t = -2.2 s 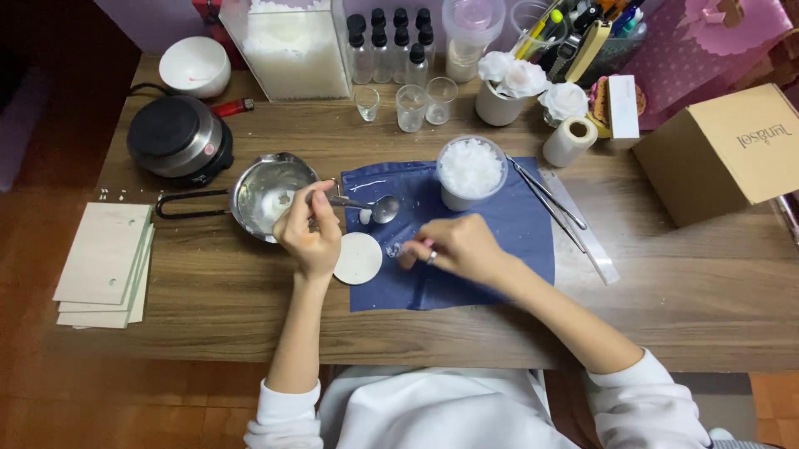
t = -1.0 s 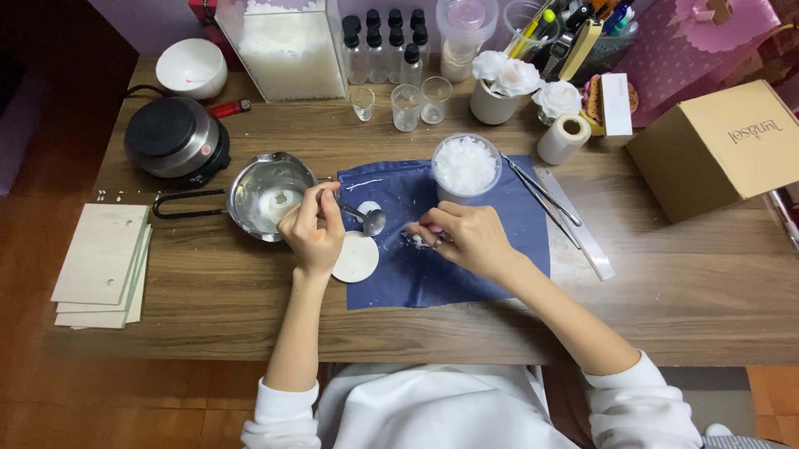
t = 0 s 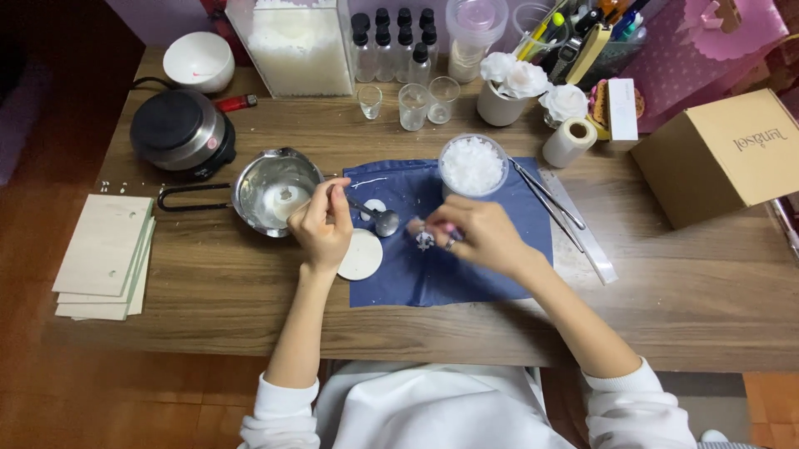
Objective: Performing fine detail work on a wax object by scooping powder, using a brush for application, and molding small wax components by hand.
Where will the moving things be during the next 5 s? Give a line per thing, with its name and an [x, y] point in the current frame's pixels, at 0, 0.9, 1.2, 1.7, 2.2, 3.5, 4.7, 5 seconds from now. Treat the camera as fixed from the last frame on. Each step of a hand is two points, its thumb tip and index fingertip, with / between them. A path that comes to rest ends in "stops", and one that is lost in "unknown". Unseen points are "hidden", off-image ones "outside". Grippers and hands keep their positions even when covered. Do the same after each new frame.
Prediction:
pink-handled brush: [434, 229] [439, 234] [416, 233] [425, 219] [448, 222] [440, 241] [417, 236] [423, 243]
right hand: [427, 234]/[434, 229] [426, 231]/[442, 241] [398, 231]/[414, 240] [418, 209]/[430, 208] [434, 217]/[447, 224] [419, 232]/[434, 244] [412, 229]/[420, 232] [416, 236]/[424, 239]

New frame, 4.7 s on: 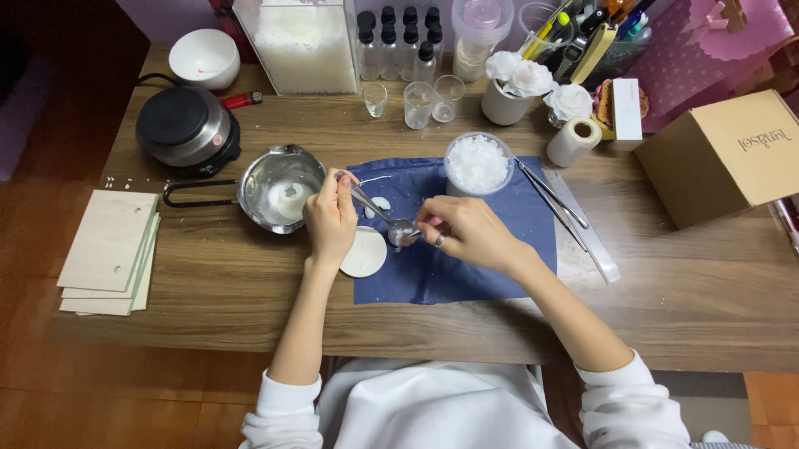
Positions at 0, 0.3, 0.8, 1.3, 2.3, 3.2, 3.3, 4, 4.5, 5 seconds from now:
metal spoon: [377, 210] [377, 210] [374, 209] [373, 208] [403, 134] [457, 140] [460, 141] [448, 136] [368, 206] [376, 223]
pink-handled brush: [422, 232] [428, 239] [422, 232] [429, 234] [518, 158] [514, 175] [516, 176] [525, 190] [459, 263] [456, 260]
left hand: [342, 176]/[354, 187] [343, 176]/[355, 187] [338, 174]/[350, 187] [337, 173]/[349, 186] [342, 104]/[344, 69] [432, 126]/[465, 110] [434, 127]/[466, 115] [404, 133]/[425, 123] [343, 154]/[339, 131] [359, 172]/[366, 154]
right hand: [417, 225]/[425, 228] [421, 232]/[429, 235] [412, 230]/[419, 232] [421, 238]/[428, 235] [533, 159]/[528, 151] [526, 179]/[523, 180] [528, 183]/[525, 180] [536, 195]/[531, 195] [469, 259]/[468, 245] [414, 149]/[421, 106]

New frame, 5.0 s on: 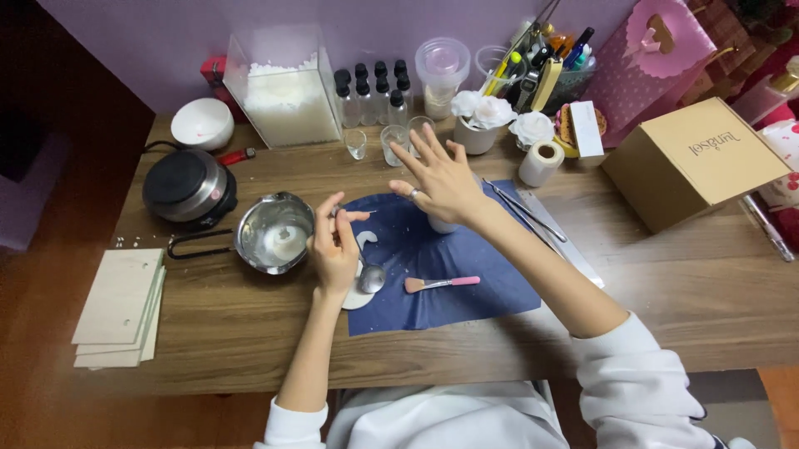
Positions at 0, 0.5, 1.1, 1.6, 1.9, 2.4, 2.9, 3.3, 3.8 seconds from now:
metal spoon: [360, 256] [364, 257] [363, 259] [360, 257] [359, 258] [358, 258] [355, 255] [362, 237] [310, 245]
left hand: [340, 211]/[344, 195] [344, 211]/[349, 195] [342, 214]/[347, 197] [341, 215]/[347, 198] [339, 214]/[343, 197] [337, 214]/[342, 197] [330, 212]/[333, 194] [322, 212]/[312, 187] [248, 250]/[216, 224]
right hand: [387, 186]/[392, 148] [396, 178]/[404, 162] [400, 176]/[402, 159] [388, 175]/[392, 152] [388, 173]/[394, 156] [392, 171]/[400, 150] [398, 160]/[399, 148] [433, 214]/[436, 209] [446, 281]/[453, 277]

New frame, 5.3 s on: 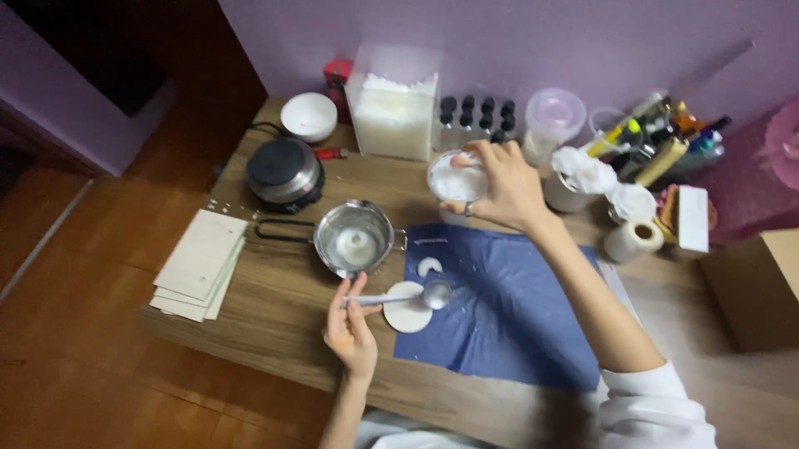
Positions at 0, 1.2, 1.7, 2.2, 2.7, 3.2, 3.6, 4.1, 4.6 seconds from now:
metal spoon: [397, 298] [394, 298] [386, 276] [299, 256] [316, 257] [307, 263] [317, 259] stops
pink-handled brush: hidden hidden [522, 282] [408, 231] [353, 244] [350, 266] [357, 263] stops
plastic cup of white wax flakes: [457, 186] [407, 169] stops
small white wax piece: [429, 266] [429, 266] [429, 266] [429, 266] hidden hidden hidden [491, 285] [485, 274]
left hand: [352, 304]/[347, 282] [355, 298]/[351, 277] [344, 270]/[348, 253] [260, 276]/[254, 267] [285, 266]/[290, 261] [278, 269]/[269, 261] [444, 257]/[449, 251] [489, 289]/[494, 276] [489, 286]/[493, 262]
right hand: [444, 209]/[467, 155] [435, 178]/[442, 155] [513, 264]/[526, 278] [421, 248]/[421, 233] [363, 248]/[363, 245] [362, 280]/[370, 269] [434, 281]/[438, 266] [495, 295]/[503, 288] [543, 276]/[547, 265]

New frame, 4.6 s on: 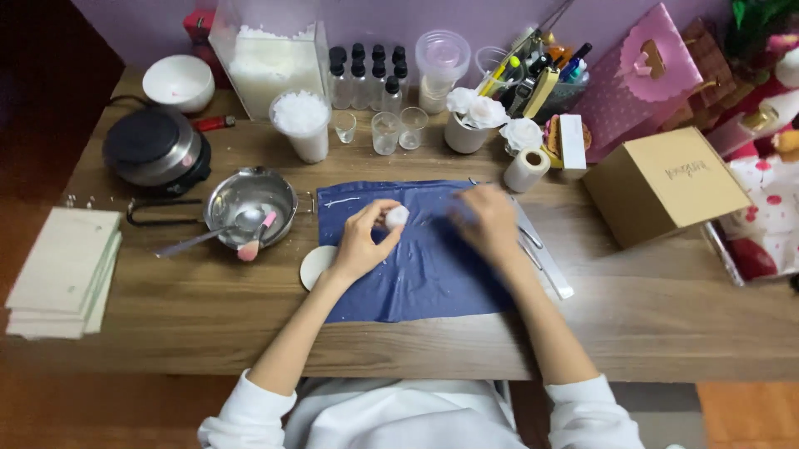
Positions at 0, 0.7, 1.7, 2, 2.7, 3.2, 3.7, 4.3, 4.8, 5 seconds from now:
small white wax piece: [396, 217] [359, 194] [366, 209] [381, 211] [388, 213] [389, 212] [391, 215] [380, 210] stops
metal sculpting tool with rounded end: [528, 233] [477, 193] [480, 180] [452, 203] [453, 204] [491, 197] [505, 190] [504, 219] stops
thin pointed metal sculpting tool: [531, 254] [531, 254] [531, 254] [531, 254] [531, 254] hidden hidden [484, 202] [423, 228] [424, 229]
left hand: [402, 228]/[401, 203] [365, 197]/[361, 187] [362, 204]/[372, 197] [380, 208]/[390, 205] [397, 220]/[395, 201] [398, 220]/[398, 201] [398, 224]/[394, 200] [391, 217]/[383, 198] [392, 222]/[391, 197] [389, 221]/[386, 202]
right hand: [451, 209]/[453, 197] [480, 202]/[491, 200] [479, 202]/[478, 198] [445, 214]/[444, 214] [447, 219]/[445, 214] [492, 207]/[497, 203] [471, 207]/[486, 209] [490, 214]/[500, 214] [424, 231]/[425, 227] [426, 230]/[424, 229]

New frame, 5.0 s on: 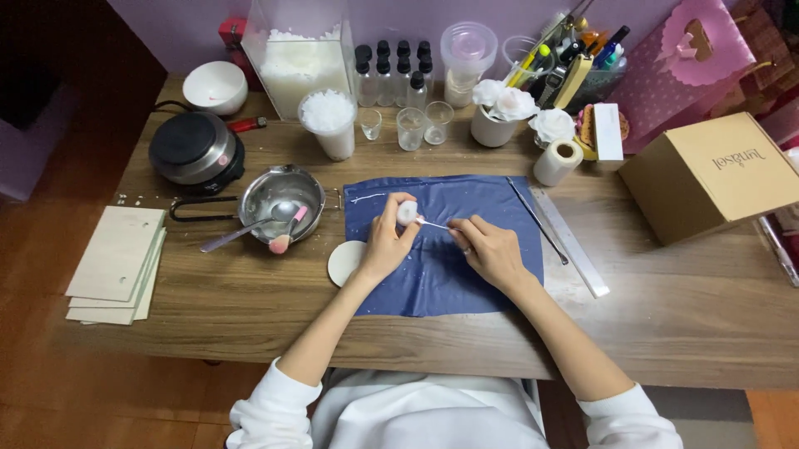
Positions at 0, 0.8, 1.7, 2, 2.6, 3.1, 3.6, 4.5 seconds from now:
small white wax piece: [407, 212] [420, 227] [407, 223] [402, 220] [426, 214] [435, 225] [437, 218] [434, 236]
thin pointed metal sculpting tool: [451, 228] [445, 243] [460, 231] [462, 230] [457, 232] [461, 231] [475, 221] [473, 245]
left hand: [416, 220]/[413, 201] [443, 244]/[433, 217] [427, 225]/[423, 215] [424, 218]/[420, 204] [431, 218]/[427, 197] [428, 216]/[445, 210] [437, 227]/[433, 243] [431, 252]/[432, 229]
right hand: [453, 229]/[451, 228] [448, 243]/[441, 244] [459, 230]/[452, 231] [461, 230]/[457, 234] [455, 231]/[453, 235] [456, 230]/[450, 225] [465, 220]/[463, 211] [446, 249]/[444, 240]

